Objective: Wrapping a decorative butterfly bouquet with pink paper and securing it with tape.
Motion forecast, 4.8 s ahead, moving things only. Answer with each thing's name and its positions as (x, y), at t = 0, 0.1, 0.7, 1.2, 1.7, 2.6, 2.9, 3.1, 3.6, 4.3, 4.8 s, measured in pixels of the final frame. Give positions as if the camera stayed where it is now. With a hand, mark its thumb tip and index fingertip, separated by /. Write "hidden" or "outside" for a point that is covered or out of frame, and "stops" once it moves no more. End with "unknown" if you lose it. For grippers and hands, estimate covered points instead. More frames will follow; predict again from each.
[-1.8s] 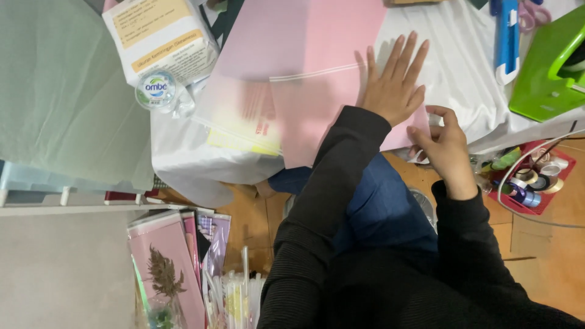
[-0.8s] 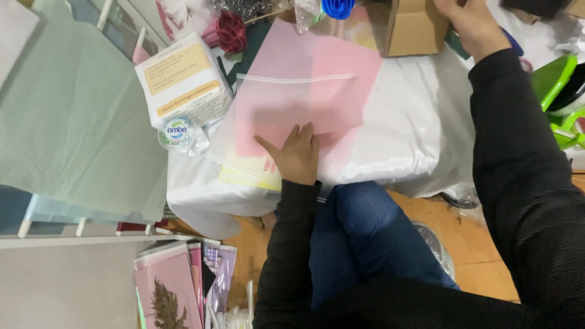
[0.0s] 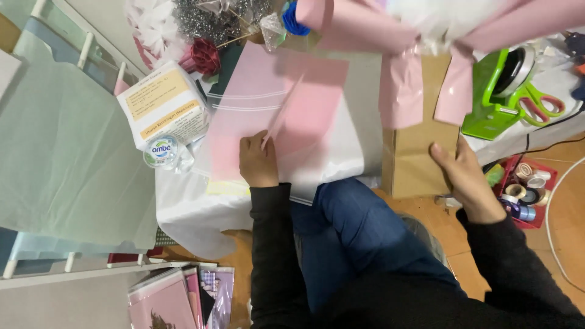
translucent pink wrapping sheet with white-striped edge: (261, 123) (255, 121) (237, 113) (260, 120) (224, 167) (397, 178) (393, 185) (389, 188) (384, 212) (372, 228) (378, 218)
pink butterfly bouquet with cardboard base: (425, 59) (420, 76) (370, 103) (364, 126) stops
left hand: (269, 140)/(266, 132) (262, 142)/(259, 133) (242, 153)/(232, 152) (259, 158)/(234, 163) (230, 216)/(218, 199) (309, 221)/(318, 212) (328, 229)/(320, 206) (349, 232)/(343, 213) (349, 240)/(364, 220) (352, 243)/(357, 214) (360, 238)/(367, 240)
right hand: (436, 146)/(435, 126) (438, 169)/(433, 156) (412, 173)/(408, 166) (415, 193)/(412, 166) (296, 202)/(295, 180) (431, 199)/(438, 202) (419, 220)/(421, 209) (387, 221)/(389, 216) (381, 249)/(383, 246) (380, 251)/(373, 245) (374, 242)/(377, 229)

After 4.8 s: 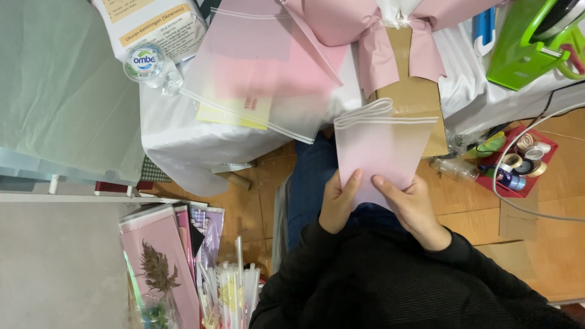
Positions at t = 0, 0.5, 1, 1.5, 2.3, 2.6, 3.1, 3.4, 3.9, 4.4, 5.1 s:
translucent pink wrapping sheet with white-striped edge: (381, 154) (463, 117) (513, 65) (431, 148) (416, 140) (405, 142) (413, 154) (412, 149) (417, 151) (415, 173) (413, 205)
pink butterfly bouquet with cardboard base: (397, 25) (397, 25) (406, 25) (354, 91) (347, 96) (347, 101) (348, 102) (347, 101) (347, 103) (344, 98) (373, 95)
left hand: (361, 167)/(368, 171) (408, 145)/(421, 146) (410, 154)/(403, 118) (373, 185)/(358, 169) (367, 155)/(366, 141) (362, 162)/(359, 143) (366, 162)/(368, 152) (360, 150)/(363, 140) (361, 148)/(360, 146) (376, 164)/(375, 146) (378, 169)/(385, 168)
right hand: (374, 175)/(378, 164) (422, 166)/(428, 147) (476, 89)/(484, 68) (404, 156)/(414, 142) (386, 155)/(399, 136) (385, 162)/(396, 142) (386, 153)/(395, 139) (388, 152)/(398, 138) (391, 156)/(395, 140) (404, 162)/(389, 157) (391, 171)/(387, 146)

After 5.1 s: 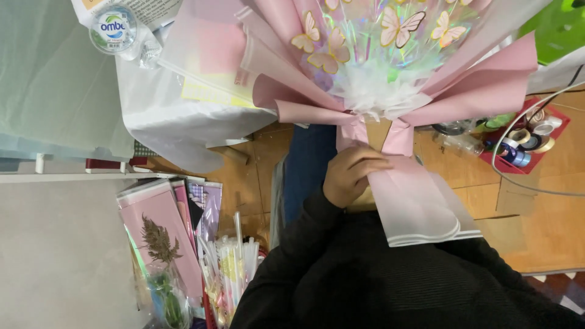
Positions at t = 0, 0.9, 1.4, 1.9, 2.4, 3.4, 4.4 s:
translucent pink wrapping sheet with white-striped edge: (418, 201) (397, 197) (415, 162) (419, 151) (412, 150) (392, 181) (405, 200)
pink butterfly bouquet with cardboard base: (382, 82) (369, 127) stops
left hand: (383, 164)/(390, 163) (393, 199)/(387, 181) (381, 172)/(378, 154) (363, 162)/(361, 151) (377, 166)/(377, 149) (382, 187)/(374, 183) (372, 203)/(377, 186)
right hand: (396, 160)/(393, 132) (380, 205)/(390, 192) (386, 173)/(409, 148) (388, 147)/(407, 131) (385, 168)/(398, 154) (411, 185)/(415, 180) (422, 230)/(425, 211)

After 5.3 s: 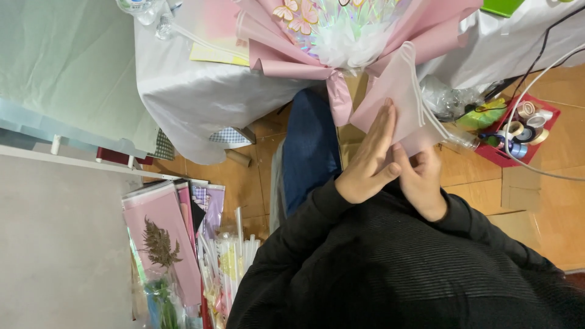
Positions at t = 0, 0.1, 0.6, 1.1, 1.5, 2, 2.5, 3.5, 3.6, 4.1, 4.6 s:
translucent pink wrapping sheet with white-striped edge: (399, 102) (398, 103) (394, 130) (396, 136) (395, 127) (395, 130) (386, 121) (374, 121) (368, 116) (385, 116) (391, 101)
left hand: (402, 170)/(393, 107) (398, 165)/(388, 104) (382, 140)/(375, 106) (384, 138)/(391, 117) (391, 141)/(390, 118) (389, 137)/(384, 111) (379, 130)/(379, 112) (360, 115)/(370, 116) (353, 111)/(364, 111) (371, 111)/(374, 126) (368, 114)/(364, 108)
right hand: (402, 150)/(400, 139) (401, 145)/(397, 139) (399, 137)/(395, 131) (401, 145)/(393, 133) (396, 138)/(396, 129) (393, 139)/(392, 135) (390, 124)/(386, 128) (377, 131)/(374, 137) (377, 135)/(373, 138) (381, 139)/(395, 102) (378, 118)/(386, 108)

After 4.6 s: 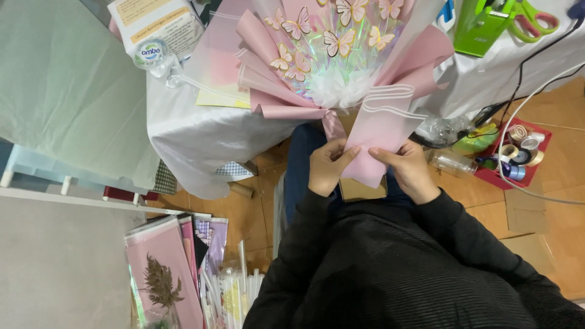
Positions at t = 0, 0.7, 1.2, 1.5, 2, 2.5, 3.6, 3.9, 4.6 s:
translucent pink wrapping sheet with white-striped edge: (380, 135) (389, 142) (396, 138) (394, 136) (387, 130) (380, 107) (386, 106) (404, 127) (399, 127)
left hand: (360, 148)/(357, 143) (358, 161)/(355, 150) (361, 160)/(359, 151) (364, 163)/(359, 153) (355, 148)/(352, 140) (340, 122)/(349, 112) (352, 122)/(351, 115) (364, 147)/(363, 137) (364, 151)/(364, 142)
right hand: (369, 151)/(376, 141) (362, 161)/(384, 134) (361, 163)/(384, 134) (368, 164)/(384, 135) (361, 146)/(383, 119) (368, 124)/(377, 122) (367, 128)/(377, 119) (363, 148)/(386, 123) (367, 153)/(387, 123)

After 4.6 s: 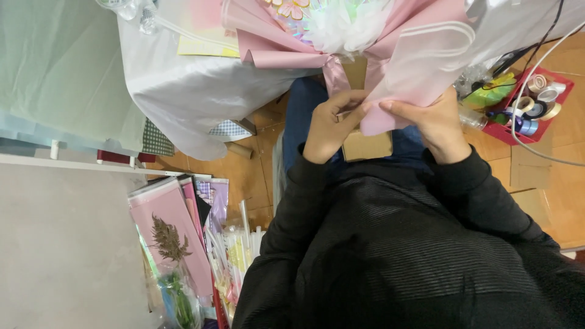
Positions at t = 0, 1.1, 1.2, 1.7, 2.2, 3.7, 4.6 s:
translucent pink wrapping sheet with white-striped edge: (416, 75) (408, 77) (409, 75) (412, 86) (409, 80) (410, 79) (414, 78)
left hand: (373, 104)/(373, 94) (380, 113)/(373, 107) (377, 110)/(372, 104) (365, 107)/(369, 98) (369, 104)/(372, 100) (370, 113)/(361, 101) (373, 109)/(369, 103)
right hand: (376, 107)/(400, 71) (374, 105)/(392, 83) (372, 106)/(393, 77) (370, 112)/(395, 73) (370, 115)/(395, 74) (376, 108)/(403, 79) (370, 116)/(388, 90)

